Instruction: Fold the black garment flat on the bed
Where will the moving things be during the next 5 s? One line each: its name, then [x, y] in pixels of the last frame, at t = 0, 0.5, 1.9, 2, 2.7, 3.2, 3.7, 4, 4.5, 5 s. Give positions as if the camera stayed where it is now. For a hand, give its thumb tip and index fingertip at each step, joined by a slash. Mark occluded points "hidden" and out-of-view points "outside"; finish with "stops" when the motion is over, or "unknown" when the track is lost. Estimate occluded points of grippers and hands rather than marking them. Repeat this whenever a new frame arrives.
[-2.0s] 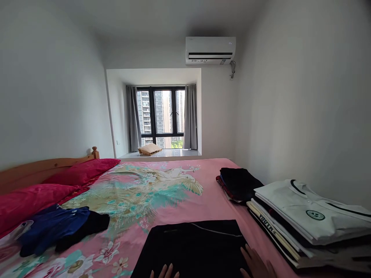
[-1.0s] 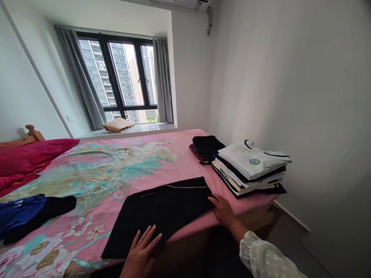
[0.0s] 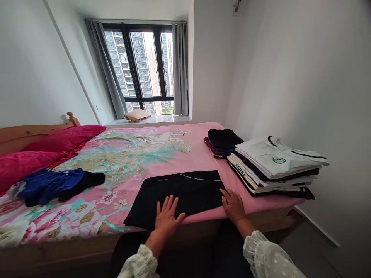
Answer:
left hand: [182, 214]/[177, 198] [152, 207]/[153, 201] [139, 205]/[136, 201] [139, 203]/[135, 205] [134, 203]/[131, 209] unknown
right hand: [224, 197]/[220, 189] [223, 198]/[220, 190] [223, 198]/[221, 190] [223, 198]/[221, 190] [221, 199]/[225, 188] [221, 199]/[224, 189] [221, 199]/[224, 189] [225, 192]/[226, 187] [192, 175]/[188, 175] [193, 175]/[190, 174]

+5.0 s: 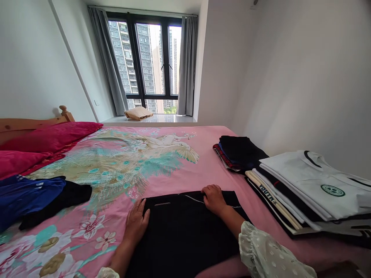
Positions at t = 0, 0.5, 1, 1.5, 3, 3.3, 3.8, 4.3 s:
left hand: [146, 210]/[145, 199] [143, 206]/[143, 202] [143, 200]/[143, 200] [157, 207]/[161, 201] [159, 212]/[154, 199] stops
right hand: [206, 196]/[203, 194] [206, 198]/[202, 195] [206, 193]/[203, 193] [191, 203]/[187, 197] [184, 212]/[187, 196] [220, 203]/[225, 191] [191, 206]/[196, 192] [218, 206]/[225, 194]

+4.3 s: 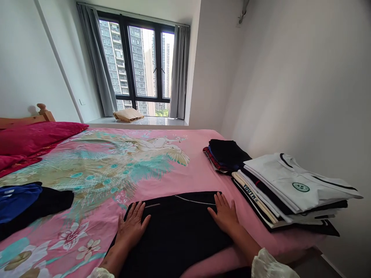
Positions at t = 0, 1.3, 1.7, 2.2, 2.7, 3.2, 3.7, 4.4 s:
right hand: [207, 207]/[213, 195] [207, 223]/[215, 209] [184, 213]/[188, 200] [204, 201]/[209, 191] [209, 203]/[210, 190] [212, 208]/[216, 194] stops

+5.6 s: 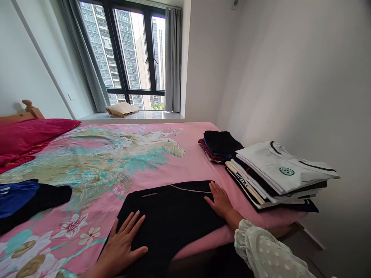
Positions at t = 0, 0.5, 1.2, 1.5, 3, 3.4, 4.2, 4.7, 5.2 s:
left hand: [145, 246]/[146, 217] [163, 229]/[162, 214] [166, 237]/[165, 213] [185, 201]/[183, 188] [144, 202]/[140, 191] [187, 207]/[183, 192] [139, 232]/[136, 211] stops
right hand: [206, 197]/[210, 184] [197, 189]/[197, 184] [184, 198]/[187, 186] [195, 194]/[194, 184] unknown

